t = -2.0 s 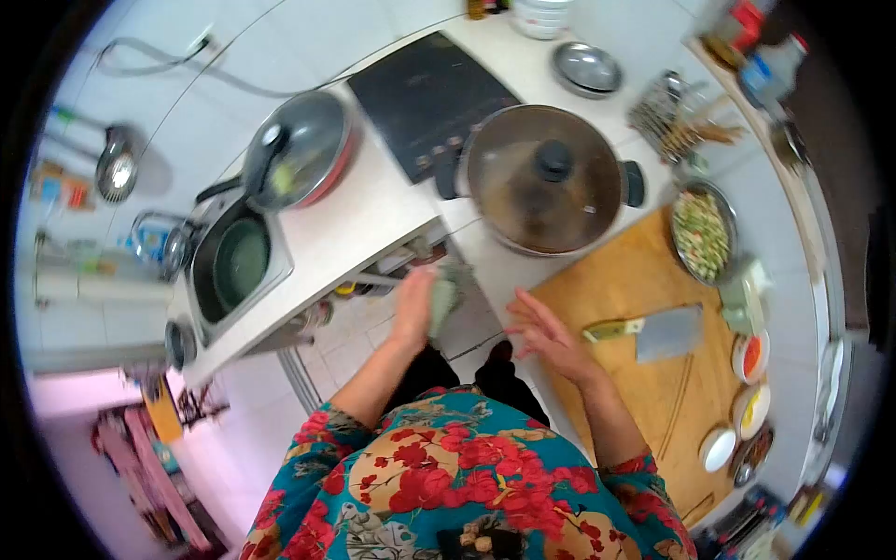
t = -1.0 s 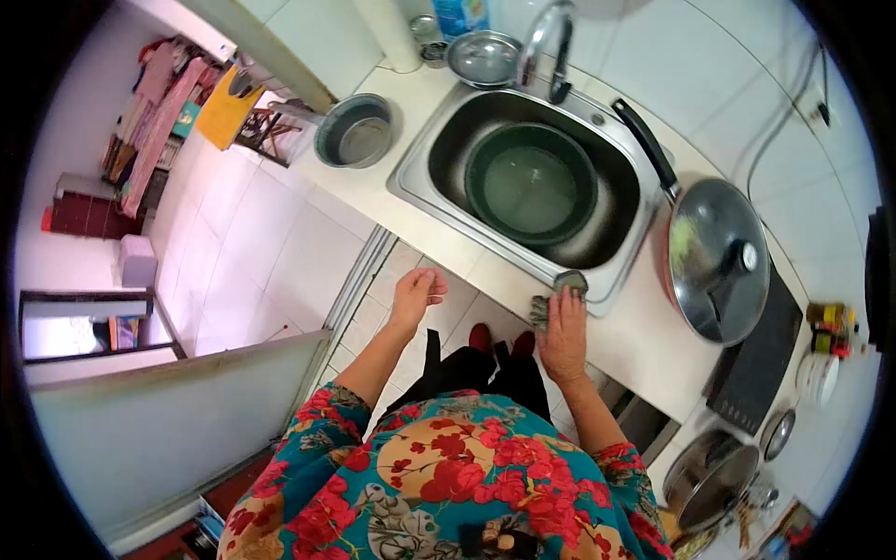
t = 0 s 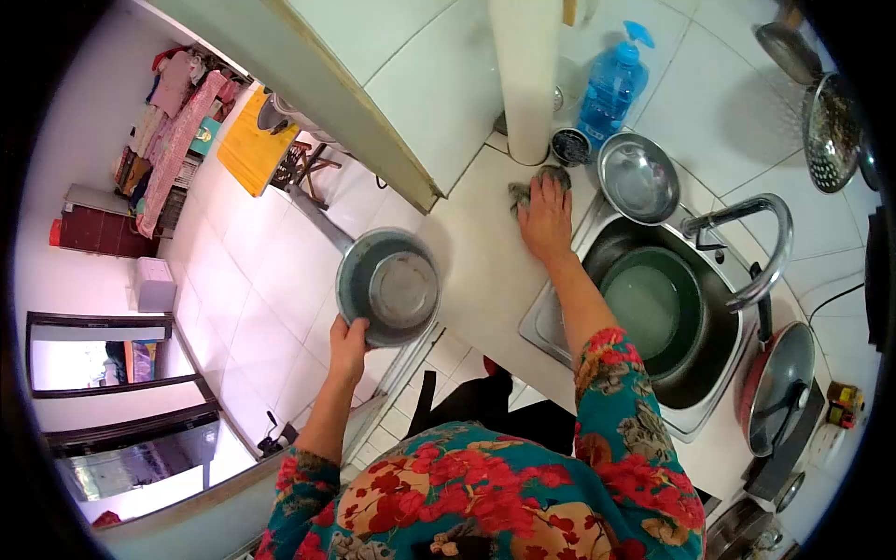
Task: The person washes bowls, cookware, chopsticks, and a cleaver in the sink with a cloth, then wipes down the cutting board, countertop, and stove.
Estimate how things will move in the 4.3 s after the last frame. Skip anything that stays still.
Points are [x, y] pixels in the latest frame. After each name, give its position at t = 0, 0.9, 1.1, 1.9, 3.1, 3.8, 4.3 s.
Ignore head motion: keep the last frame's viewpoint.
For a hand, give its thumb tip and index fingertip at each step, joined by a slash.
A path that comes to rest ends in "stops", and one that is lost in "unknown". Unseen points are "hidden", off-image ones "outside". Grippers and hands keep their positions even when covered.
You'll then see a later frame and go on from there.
gray-green dishcloth: [540, 188] [616, 353] [678, 304] [662, 307] [698, 337] [712, 354] [696, 361]
gray long-handled water scoop: [389, 287] [485, 284] [515, 264] [520, 252] stops
left hand: [364, 321]/[366, 311] [459, 319]/[457, 312] [491, 294]/[491, 295] [641, 317]/[633, 310] [697, 356]/[720, 325] [713, 384]/[714, 372] [694, 359]/[706, 345]
right hand: [520, 207]/[538, 179] [618, 375]/[616, 352] [660, 318]/[666, 300] [651, 326]/[649, 316] [709, 319]/[713, 313] [712, 354]/[716, 345] [696, 364]/[700, 347]

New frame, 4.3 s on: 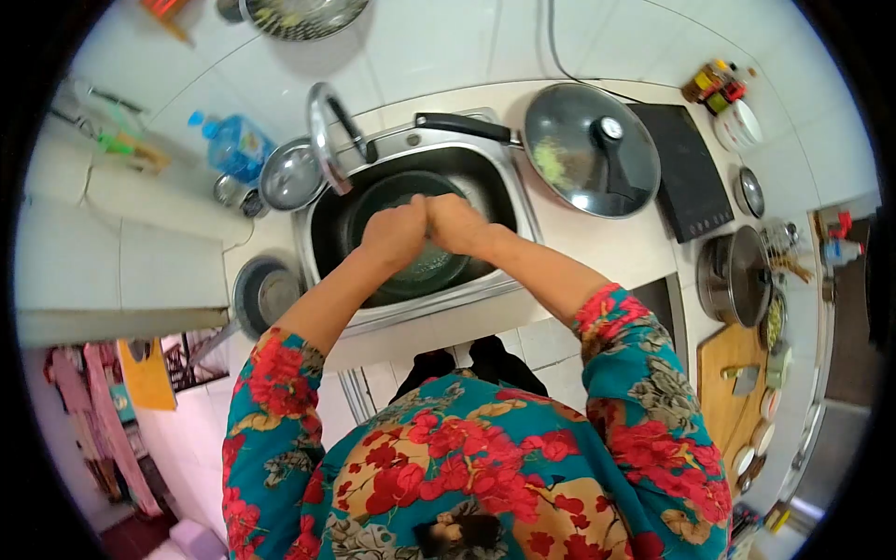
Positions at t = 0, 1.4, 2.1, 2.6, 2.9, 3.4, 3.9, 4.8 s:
gray-green dishcloth: [426, 231] [399, 207] [399, 213] [401, 208] [392, 236] [386, 227] [498, 244] [465, 211]
empty stainless steel bowl: [293, 175] [293, 175] [293, 175] [293, 175] [293, 175] [293, 175] [293, 175] [343, 218]
left hand: [418, 233]/[414, 214] [368, 222]/[382, 218] [347, 192]/[362, 205] [360, 217]/[398, 215] [369, 212]/[400, 209] [341, 220]/[377, 199] [307, 213]/[323, 219] [331, 247]/[311, 224]
right hand: [431, 232]/[421, 218] [405, 173]/[398, 180] [426, 215]/[422, 208] [389, 217]/[383, 215] [387, 228]/[379, 242] [383, 244]/[379, 226] [512, 194]/[499, 207] [481, 205]/[464, 172]

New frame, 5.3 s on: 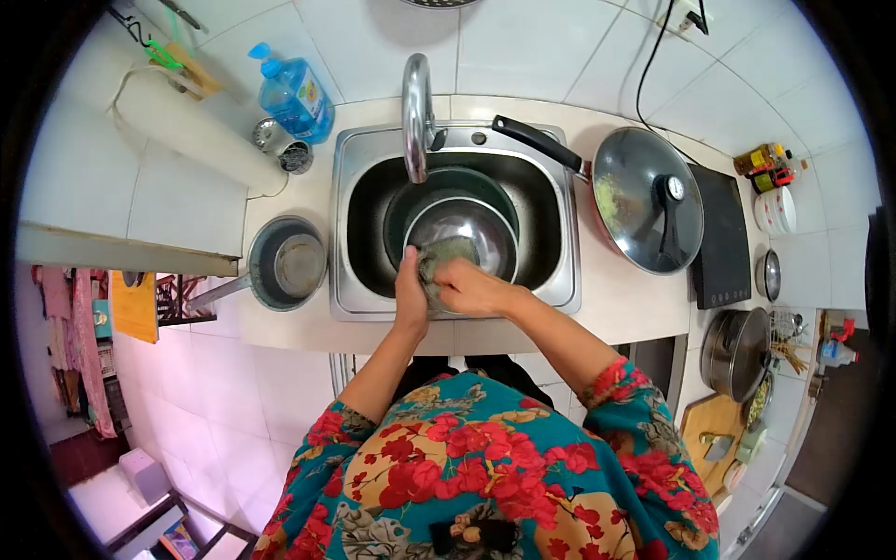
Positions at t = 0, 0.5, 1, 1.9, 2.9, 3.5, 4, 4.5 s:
gray-green dishcloth: [444, 263] [472, 296] [598, 295] [583, 388] [624, 386] [736, 417] [664, 428] [692, 408]
empty stainless steel bowl: [462, 244] [488, 232] [519, 284] [624, 340] [661, 346] [683, 349] [646, 336] [657, 380]
left hand: [411, 252]/[432, 247] [448, 235]/[442, 214] [486, 299]/[484, 222] [554, 342]/[539, 296] [609, 354]/[620, 307] [661, 337]/[679, 353] [638, 327]/[659, 340] [655, 369]/[667, 375]
right hand: [444, 296]/[450, 297] [459, 278]/[467, 286] [608, 297]/[598, 292] [602, 364]/[617, 333] [635, 373]/[641, 351] [739, 432]/[740, 414] [673, 420]/[663, 420] [671, 427]/[690, 410]

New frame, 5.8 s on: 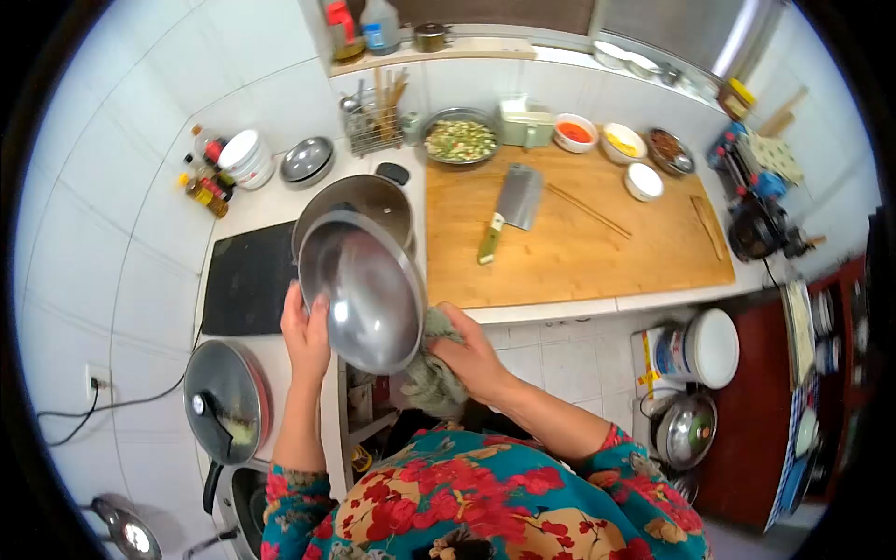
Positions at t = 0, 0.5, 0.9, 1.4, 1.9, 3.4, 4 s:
gray-green dishcloth: [435, 368] [504, 281] [524, 281] [569, 272] [577, 256] [560, 246] [560, 246]
empty stainless steel bowl: [360, 291] [267, 132] [306, 156] stops
steel bowl of minced meat with spoon: [671, 151] [671, 151] [671, 151] [671, 151] [671, 151] [681, 155] [693, 169]
left hand: [320, 298]/[315, 278] [258, 162]/[257, 165] [293, 176]/[295, 178] [270, 160]/[274, 170] [387, 160]/[394, 164] [524, 180]/[524, 183] [518, 199]/[519, 203]
right hand: [429, 343]/[419, 319] [510, 255]/[506, 241] [535, 259]/[536, 249] [581, 250]/[580, 242] [584, 240]/[588, 238] [690, 180]/[685, 180] [683, 185]/[680, 178]

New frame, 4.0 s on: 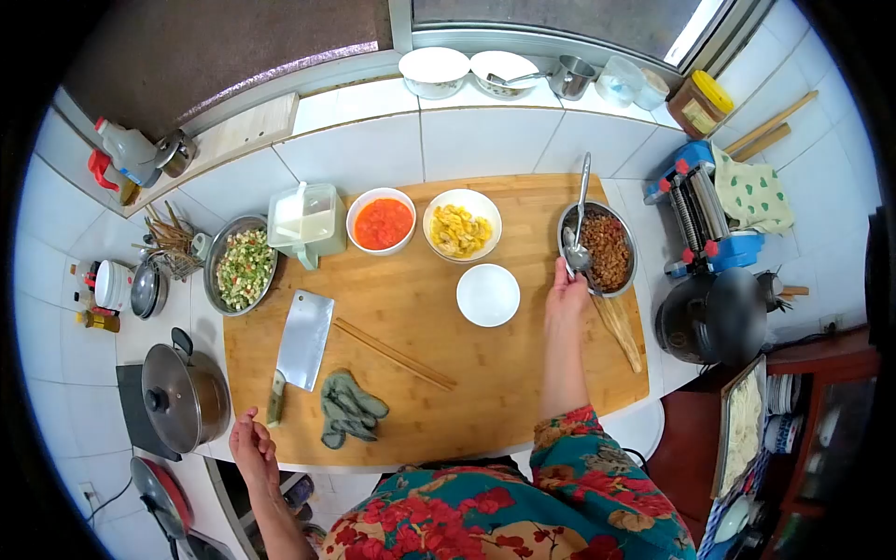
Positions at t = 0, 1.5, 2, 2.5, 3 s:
steel bowl of minced meat with spoon: [596, 249] [591, 225] stops
left hand: [243, 417]/[252, 412] [276, 476]/[283, 469] [306, 513]/[312, 507] outside outside
right hand: [578, 271]/[574, 259] [557, 261]/[536, 263] [385, 391]/[382, 387] [381, 384]/[372, 368] [287, 500]/[274, 492]

